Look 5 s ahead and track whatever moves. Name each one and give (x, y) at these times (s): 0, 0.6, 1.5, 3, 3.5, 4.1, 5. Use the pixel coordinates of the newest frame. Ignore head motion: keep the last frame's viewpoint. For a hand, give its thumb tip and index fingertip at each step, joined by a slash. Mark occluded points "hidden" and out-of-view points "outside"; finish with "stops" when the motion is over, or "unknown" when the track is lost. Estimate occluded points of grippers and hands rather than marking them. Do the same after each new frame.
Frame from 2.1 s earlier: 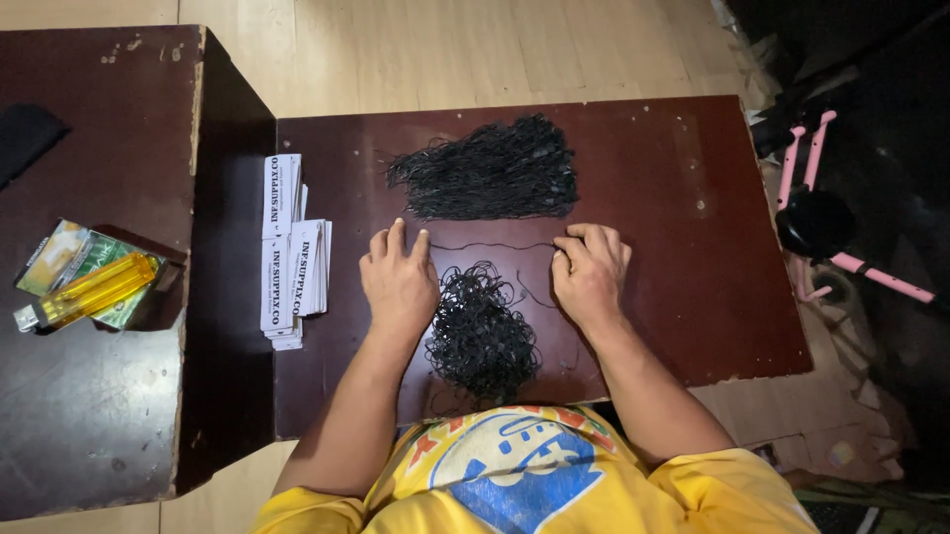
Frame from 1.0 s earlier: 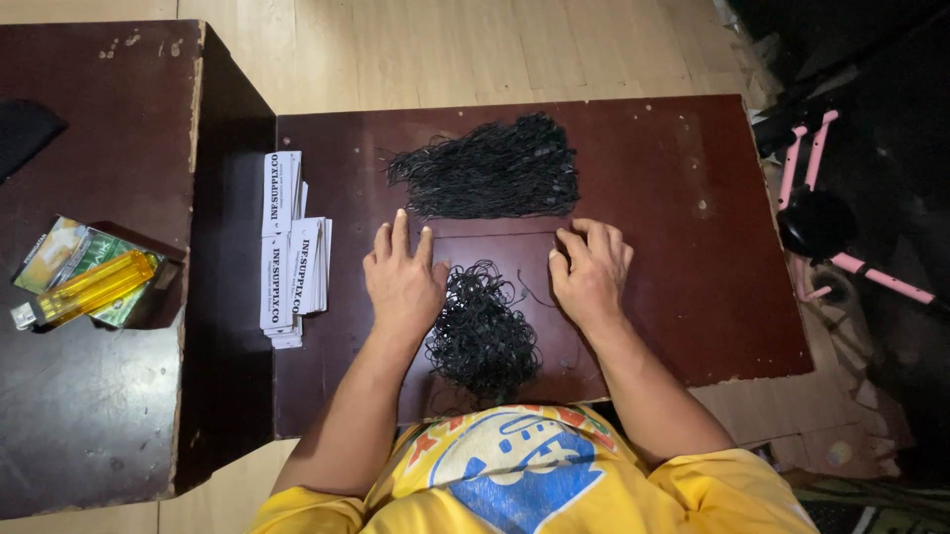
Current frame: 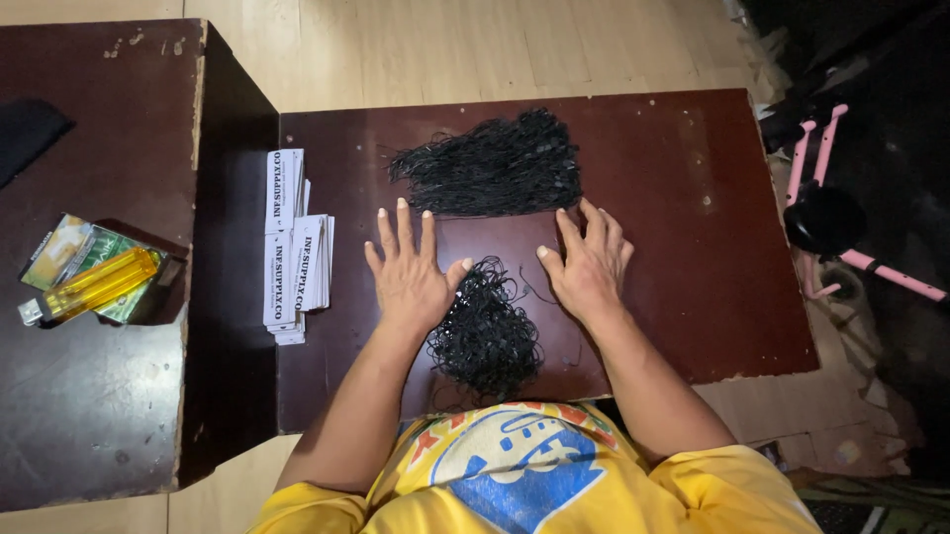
thin black string: hidden hidden (524, 282) (496, 234) (497, 234) (498, 232) (495, 225)
left hand: (471, 262)/(426, 220) (461, 256)/(424, 209) (518, 318)/(519, 297) (438, 259)/(435, 242) (435, 259)/(435, 242) (436, 261)/(434, 256) (450, 260)/(432, 225)
right hand: (543, 252)/(560, 217) (526, 292)/(519, 286) (541, 266)/(548, 273) (542, 246)/(554, 219) (563, 244)/(562, 232) (557, 247)/(561, 226) (551, 245)/(563, 214)

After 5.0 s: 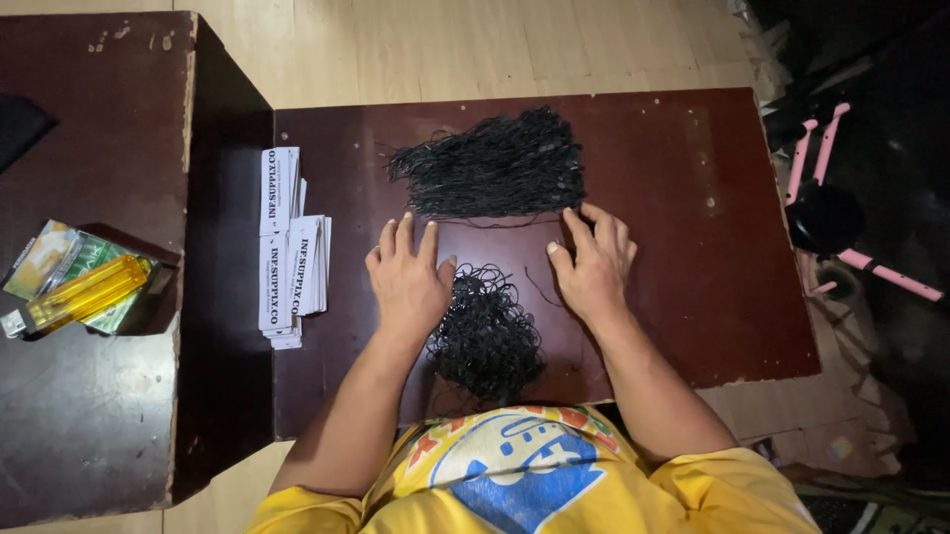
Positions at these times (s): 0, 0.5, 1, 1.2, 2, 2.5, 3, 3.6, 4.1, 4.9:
thin black string: hidden hidden hidden hidden (543, 275) (545, 264) (526, 259) (498, 237) (498, 238) (505, 244)
left hand: (451, 262)/(433, 226) (492, 276)/(487, 237) (506, 313)/(492, 283) (489, 289)/(483, 274) (524, 313)/(522, 304) (505, 303)/(514, 304) (468, 286)/(477, 288) (426, 239)/(432, 245) (425, 250)/(414, 252) (431, 260)/(440, 251)
right hand: (554, 247)/(566, 215) (530, 262)/(526, 234) (521, 308)/(523, 309) (517, 305)/(527, 305) (562, 256)/(564, 264) (587, 242)/(593, 248) (595, 231)/(601, 230) (576, 235)/(579, 236) stops

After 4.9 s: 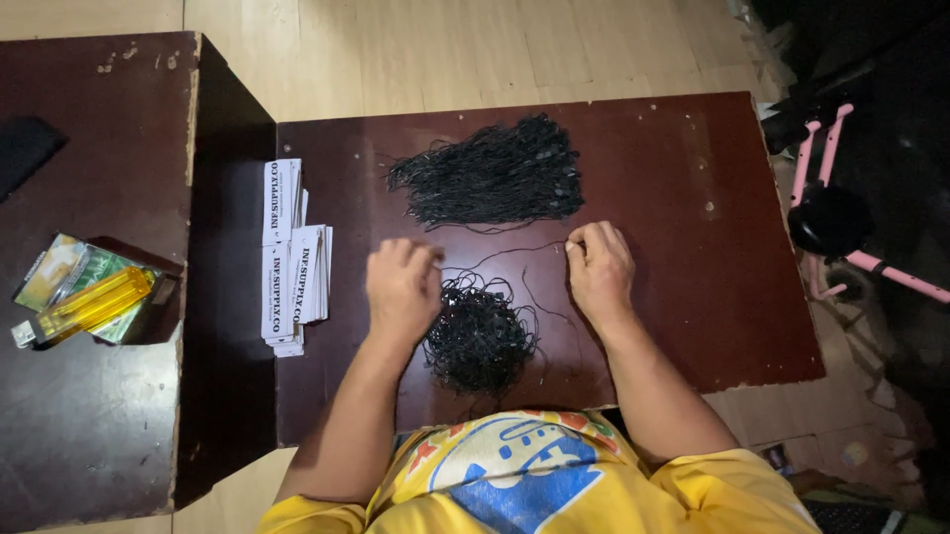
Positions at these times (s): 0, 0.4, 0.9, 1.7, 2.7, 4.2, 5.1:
thin black string: (505, 251) (509, 250) (504, 250) (503, 244) (502, 231) hidden hidden
left hand: (432, 267)/(441, 259) (443, 275)/(448, 273) (414, 274)/(413, 254) (444, 272)/(438, 248) (456, 271)/(437, 235) (480, 300)/(479, 292) (478, 296)/(479, 289)
right hand: (570, 244)/(576, 243) (577, 242)/(582, 240) (579, 240)/(585, 238) (576, 246)/(576, 242) (568, 248)/(576, 228) (509, 302)/(508, 308) (475, 344)/(486, 342)

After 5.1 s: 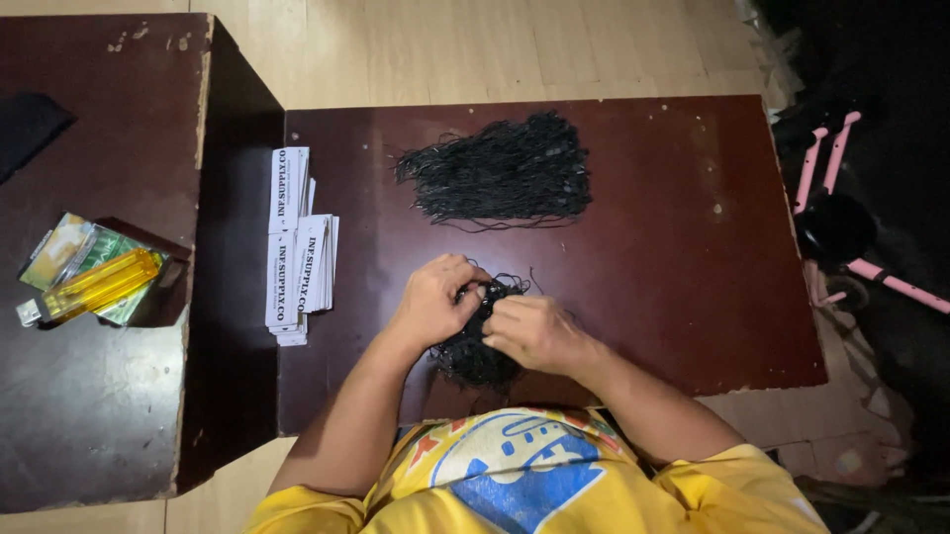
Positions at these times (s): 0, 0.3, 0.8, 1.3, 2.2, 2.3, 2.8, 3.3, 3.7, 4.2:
tangled clump of black strings: (479, 337) (484, 335) (489, 338) (484, 350) (501, 352) stops
thin black string: hidden hidden (539, 280) (547, 271) (553, 253) (543, 261) (528, 253) (538, 245) (546, 239) hidden
left hand: (484, 291)/(485, 283) (502, 306)/(502, 268) (510, 315)/(511, 314) (512, 310)/(523, 316) (524, 328)/(526, 325) (515, 300)/(515, 302) (511, 287)/(513, 285) (537, 317)/(543, 266) (469, 250)/(485, 255) (534, 323)/(540, 260)
right hand: (481, 339)/(492, 336) (509, 308)/(506, 311) (557, 260)/(557, 265) (583, 246)/(583, 245) (589, 233)/(591, 225) (580, 235)/(582, 227) (574, 244)/(573, 236) (528, 299)/(530, 308) (622, 226)/(627, 218) (532, 292)/(533, 294)

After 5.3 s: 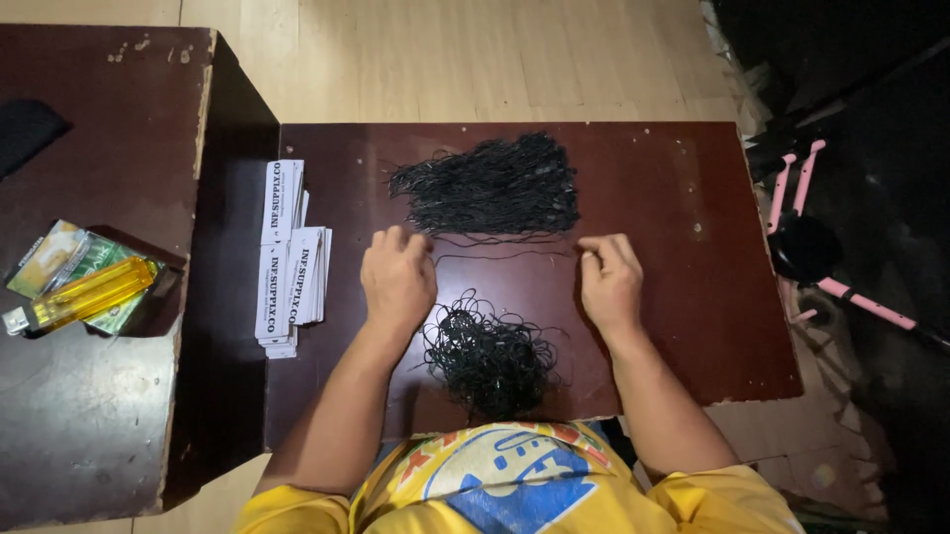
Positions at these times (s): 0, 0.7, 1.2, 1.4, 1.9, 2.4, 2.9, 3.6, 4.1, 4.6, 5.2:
tangled clump of black strings: (490, 360) (490, 360) (490, 360) (490, 360) (490, 360) (490, 360) (490, 360) (490, 360) (490, 360) (502, 364) (489, 332)
left hand: (423, 256)/(426, 254) (477, 285)/(464, 245) (462, 275)/(452, 241) (461, 274)/(452, 239) (464, 273)/(459, 251) (471, 279)/(463, 272) (461, 276)/(455, 255) (472, 282)/(471, 264) (473, 275)/(476, 267) (516, 369)/(512, 342) (492, 310)/(499, 286)
right hand: (589, 253)/(581, 246) (566, 261)/(567, 243) (553, 265)/(557, 241) (554, 264)/(564, 236) (571, 257)/(575, 244) (549, 271)/(549, 248) (551, 264)/(563, 236) (543, 276)/(542, 258) (549, 268)/(546, 252) (527, 292)/(521, 283) (522, 316)/(521, 297)

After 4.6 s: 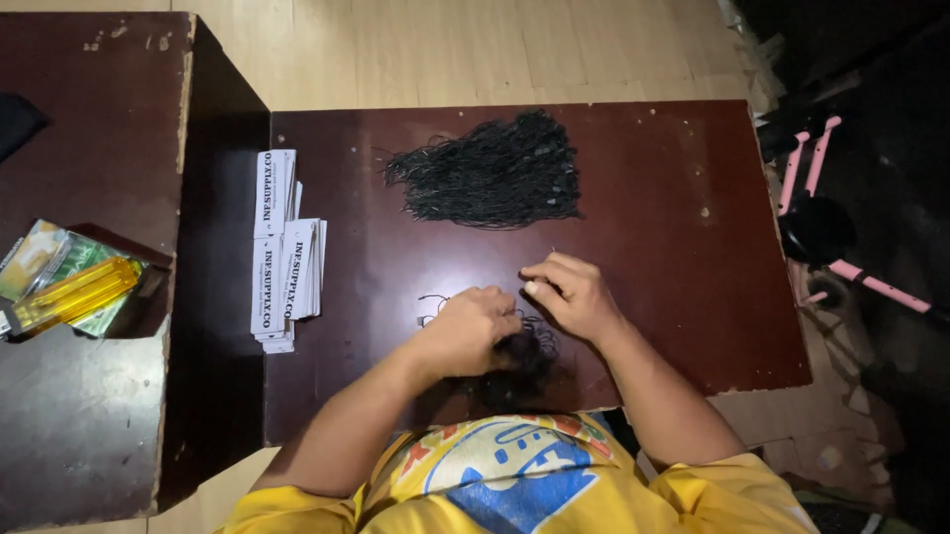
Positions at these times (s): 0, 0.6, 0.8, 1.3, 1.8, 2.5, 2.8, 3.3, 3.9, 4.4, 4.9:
tangled clump of black strings: (503, 356) (490, 324) (488, 319) (488, 314) (487, 329) (488, 330) (488, 327) (486, 338) (483, 350) (477, 336) (477, 336)
thin black string: hidden hidden hidden hidden hidden (532, 278) (525, 270) (529, 278) (527, 267) (525, 257) (497, 242)
left hand: (517, 360)/(513, 333) (493, 300)/(499, 276) (495, 290)/(495, 281) (486, 281)/(492, 265) (497, 295)/(496, 292) (498, 313)/(493, 314) (503, 289)/(492, 266) (489, 314)/(491, 309) (522, 320)/(525, 293) (476, 291)/(484, 298) (432, 247)/(421, 253)
right hand: (528, 282)/(521, 273) (523, 307)/(522, 287) (530, 286)/(530, 285) (550, 269)/(541, 266) (521, 297)/(511, 281) (550, 265)/(549, 271) (540, 269)/(535, 262) (552, 261)/(552, 264) (531, 284)/(530, 289) (590, 237)/(591, 233) (567, 242)/(568, 239)

